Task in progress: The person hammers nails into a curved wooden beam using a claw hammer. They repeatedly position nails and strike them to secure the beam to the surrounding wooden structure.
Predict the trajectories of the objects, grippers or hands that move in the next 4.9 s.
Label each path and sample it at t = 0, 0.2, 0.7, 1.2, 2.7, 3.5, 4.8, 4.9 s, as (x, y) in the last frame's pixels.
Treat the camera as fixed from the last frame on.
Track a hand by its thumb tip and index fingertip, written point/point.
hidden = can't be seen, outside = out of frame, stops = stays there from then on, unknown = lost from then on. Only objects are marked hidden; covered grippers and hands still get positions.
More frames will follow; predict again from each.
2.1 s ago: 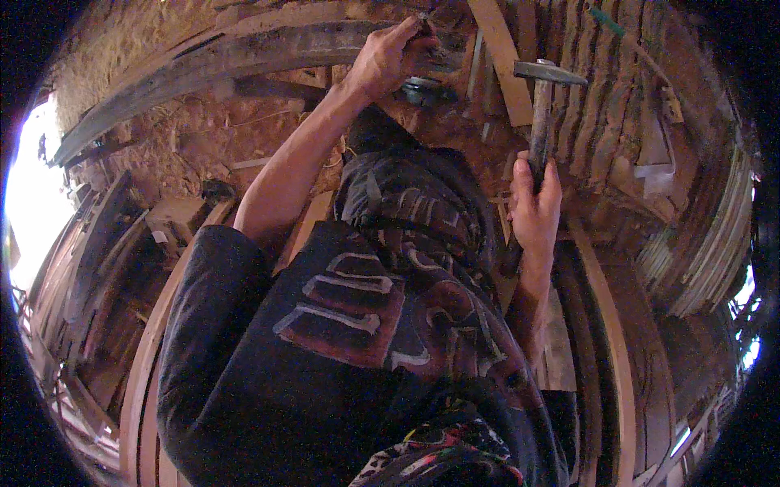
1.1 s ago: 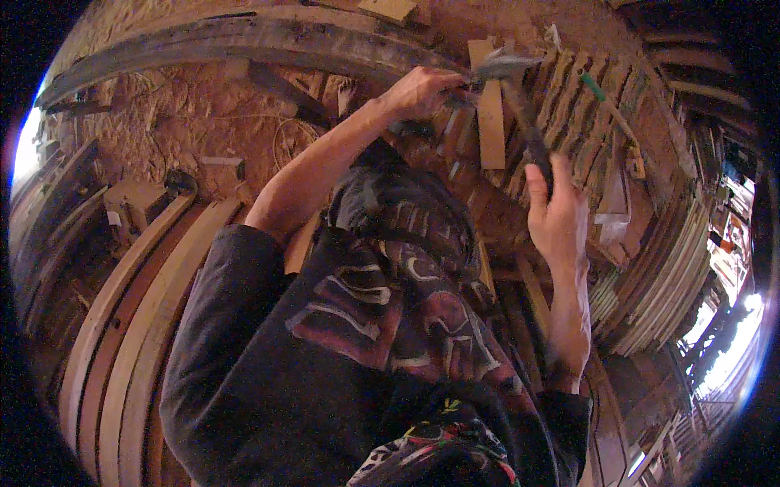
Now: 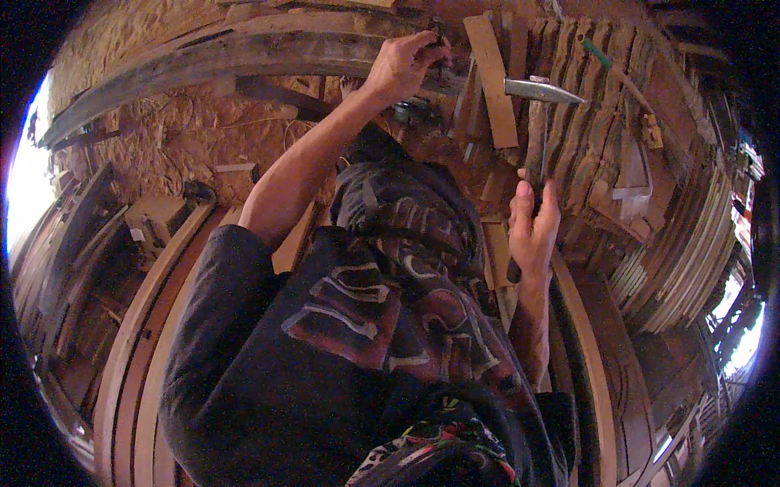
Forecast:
hammer with dark handle: (536, 140) (534, 139) (523, 121) (575, 79) (527, 158) (410, 116) (247, 194) (246, 181)
small metal nail punch: (438, 43) (431, 44) (449, 63) (457, 67) (444, 62) hidden hidden hidden
left hand: (441, 51)/(441, 46) (432, 52)/(433, 45) (446, 71)/(449, 63) (448, 81)/(455, 70) (449, 72)/(449, 72) (414, 110)/(412, 108) (258, 188)/(260, 190) (256, 172)/(253, 174)
right hand: (522, 185)/(520, 174) (520, 184)/(519, 173) (522, 167)/(534, 153) (547, 134)/(563, 108) (512, 195)/(507, 187) (422, 172)/(422, 157) (295, 75)/(271, 54) (310, 74)/(283, 48)

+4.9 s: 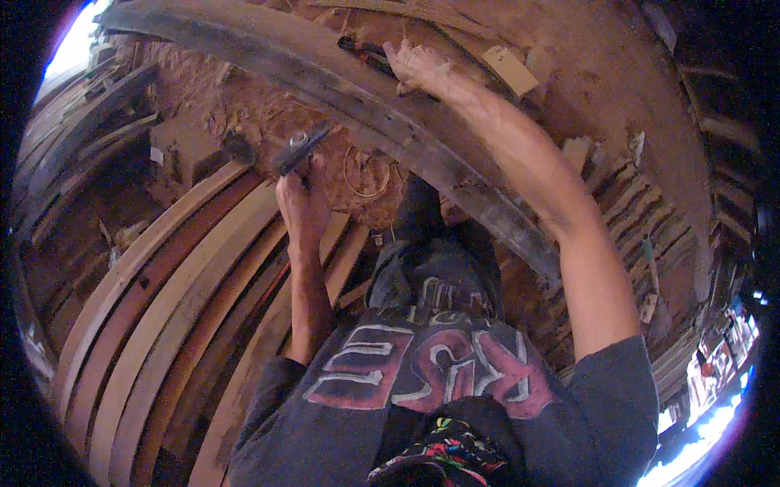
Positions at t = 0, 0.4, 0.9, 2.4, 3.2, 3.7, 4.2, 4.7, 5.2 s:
hammer with dark handle: (301, 164) (355, 112) (354, 85) (362, 89) (353, 82) (359, 84) (355, 89) (350, 86) (349, 82)
black and orange pincers: (375, 57) (497, 107) (528, 299) (565, 281) (551, 288) (550, 296) (563, 278) (566, 281) (581, 285)
left hand: (316, 162)/(310, 160) (368, 108)/(369, 92) (387, 79)/(379, 63) (399, 80)/(390, 68) (389, 76)/(377, 60) (399, 78)/(388, 62) (402, 79)/(396, 59) (397, 76)/(390, 54) (390, 71)/(383, 50)
right hand: (400, 84)/(388, 45) (507, 148)/(513, 112) (521, 330)/(520, 314) (566, 290)/(570, 292) (545, 322)/(542, 299) (550, 325)/(541, 308) (566, 313)/(566, 303) (564, 308)/(571, 303) (569, 313)/(571, 295)

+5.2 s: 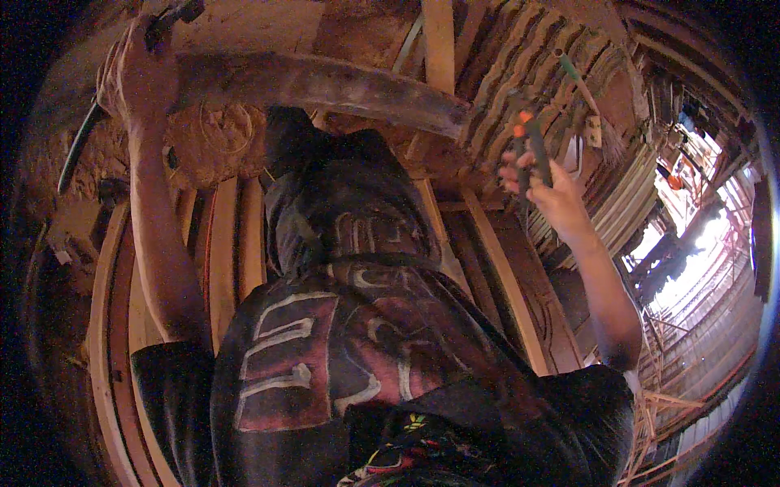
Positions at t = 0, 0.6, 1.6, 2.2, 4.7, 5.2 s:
black and orange pincers: (529, 146) (501, 173) (511, 167) (506, 162) (464, 177) (457, 172)
left hand: (164, 26)/(147, 13) (173, 28)/(156, 18) (166, 32)/(149, 30) (158, 27)/(145, 19) unknown
right hand: (525, 184)/(520, 161) (522, 196)/(490, 168) (517, 154)/(496, 150) (512, 151)/(495, 144) (444, 158)/(438, 154) (453, 207)/(443, 176)

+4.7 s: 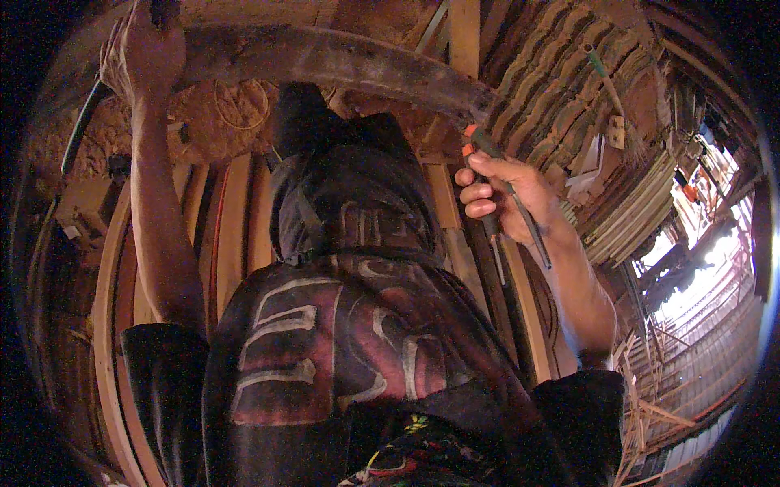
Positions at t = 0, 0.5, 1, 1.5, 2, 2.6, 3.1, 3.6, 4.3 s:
hammer with dark handle: hidden hidden (121, 48) (124, 43) (113, 39) (122, 187) (163, 146) (307, 135) (492, 170)
black and orange pincers: (494, 177) (485, 168) (528, 123) (479, 136) (476, 148) outside outside stops
right hand: (474, 155)/(468, 149) (478, 204)/(470, 170) (520, 169)/(534, 144) (462, 172)/(469, 162) (454, 188)/(463, 173) outside (261, 70)/(268, 29) (351, 224)/(349, 185) (476, 214)/(488, 202)

